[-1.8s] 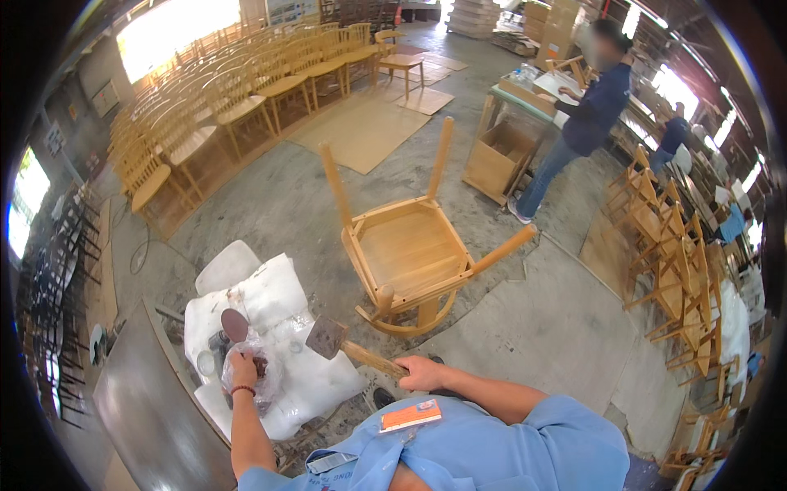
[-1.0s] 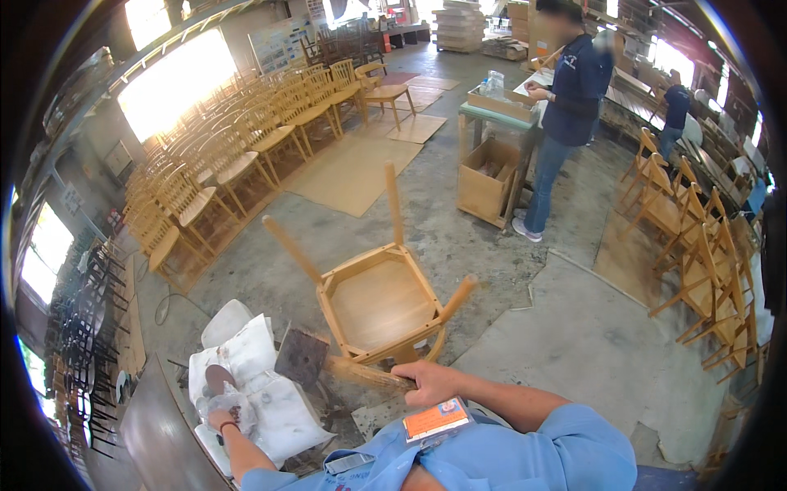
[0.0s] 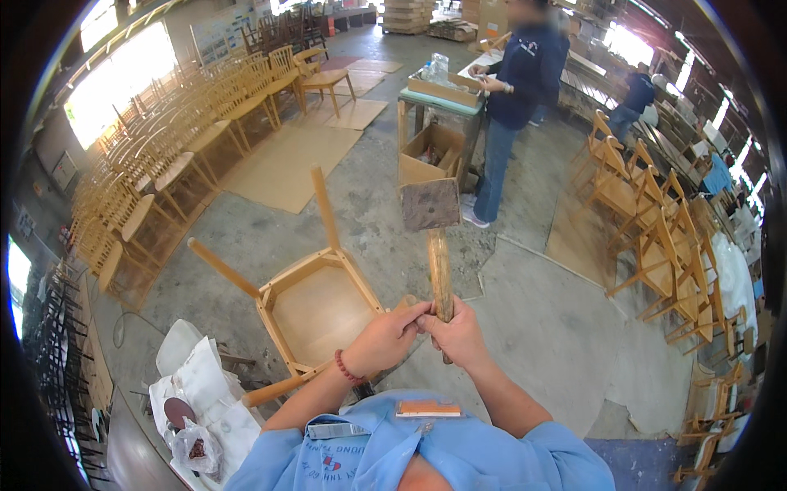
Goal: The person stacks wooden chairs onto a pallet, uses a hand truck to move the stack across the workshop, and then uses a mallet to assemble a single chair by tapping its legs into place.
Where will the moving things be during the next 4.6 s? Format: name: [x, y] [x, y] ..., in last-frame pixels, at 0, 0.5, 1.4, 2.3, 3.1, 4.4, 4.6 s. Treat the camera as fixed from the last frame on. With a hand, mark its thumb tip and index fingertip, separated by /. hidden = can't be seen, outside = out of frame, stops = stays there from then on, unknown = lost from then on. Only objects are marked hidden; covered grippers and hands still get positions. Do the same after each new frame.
wooden-handled mallet with square head: [435, 239] [457, 277] [468, 311] [640, 276] [379, 240] [372, 180] [378, 175]
left hand: [418, 325]/[433, 307] [434, 341]/[436, 329] [408, 293]/[417, 290] [378, 294]/[384, 293] [399, 290]/[415, 304] [311, 177]/[319, 179] [319, 159]/[323, 160]
right hand: [421, 317]/[426, 313] [442, 331]/[448, 327] [475, 370]/[471, 354] [592, 324]/[578, 292] [407, 308]/[408, 291] [377, 233]/[386, 225] [378, 228]/[387, 226]

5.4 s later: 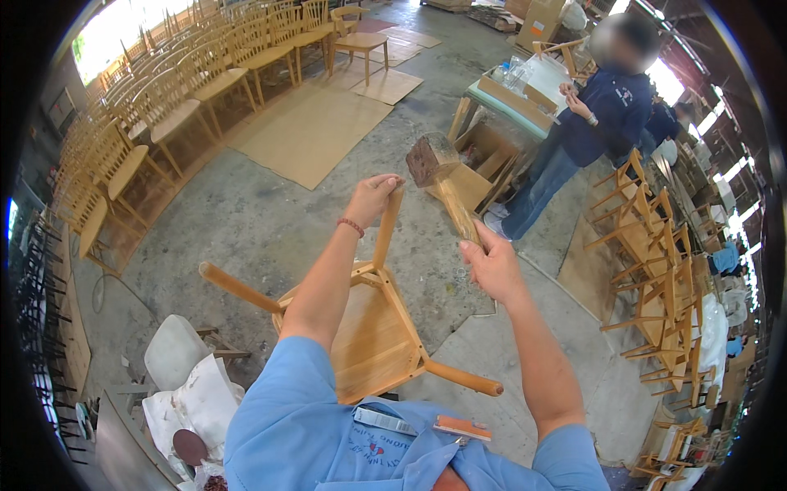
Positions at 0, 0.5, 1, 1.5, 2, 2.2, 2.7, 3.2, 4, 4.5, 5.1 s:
wooden-handled mallet with square head: [446, 188] [435, 190] [439, 178] [460, 231] [414, 235] [408, 218] [280, 219] [262, 233] [241, 242] [235, 66] [324, 262]
left hand: [395, 178]/[404, 180] [393, 177]/[398, 178] [388, 189]/[398, 191] [406, 283]/[414, 286] [427, 312]/[425, 299] [410, 316]/[412, 298] [287, 295]/[293, 284] [209, 246]/[217, 241] [215, 245]/[225, 240] [228, 259]/[237, 250] [315, 318]/[326, 309]
right hand: [464, 245]/[465, 225] [462, 229]/[469, 207] [487, 208]/[485, 190] [472, 289]/[474, 289] [436, 315]/[432, 301] [416, 302]/[416, 287] [291, 282]/[298, 272] [289, 279]/[303, 283] [285, 268]/[282, 236] [261, 181]/[265, 200] [368, 337]/[368, 323]

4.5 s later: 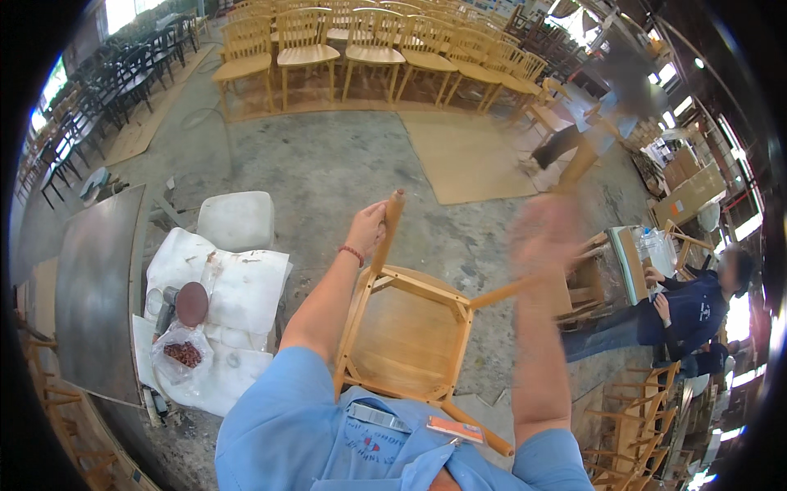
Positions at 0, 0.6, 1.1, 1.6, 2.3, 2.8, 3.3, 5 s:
wooden-handled mallet with square head: [596, 133] [502, 289] [457, 425] [433, 444] [398, 458] [381, 467] [367, 450] [325, 465]
left hand: [384, 203]/[394, 203] [435, 303]/[440, 303] [445, 446]/[449, 440] [402, 473]/[405, 462] [312, 378]/[321, 367] [320, 376]/[331, 368] [325, 377]/[333, 368] [202, 353]/[203, 353]
right hand: [554, 201]/[535, 209] [470, 346]/[472, 336] [441, 455]/[444, 443] [409, 472]/[417, 458] [407, 464]/[408, 458] [403, 463]/[405, 464] [415, 463]/[415, 436] [379, 449]/[371, 435]

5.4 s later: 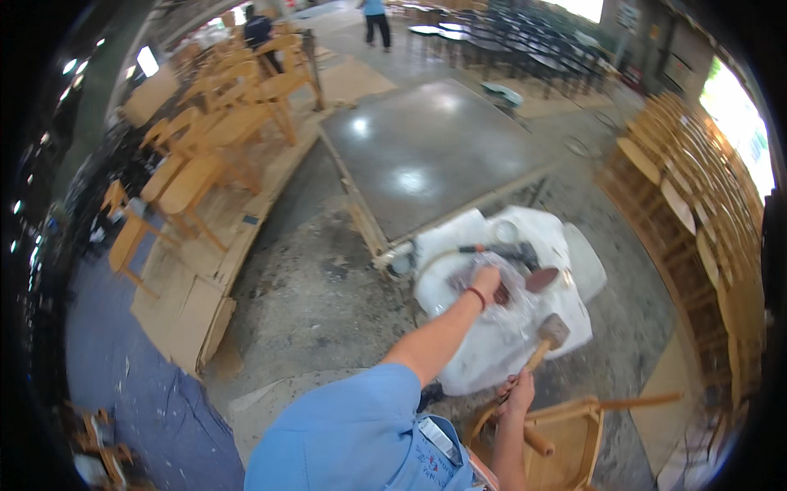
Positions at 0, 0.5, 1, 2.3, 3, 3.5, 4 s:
wooden-handled mallet with square head: [542, 347] [545, 310] [527, 309] stops
light wooden chair with curved backrest: [547, 448] [547, 448] [547, 448] outside outside outside hidden
left hand: [499, 263]/[506, 268] [541, 347]/[543, 340] outside unknown
right hand: [525, 367]/[520, 372] [475, 411]/[473, 408] outside outside unknown

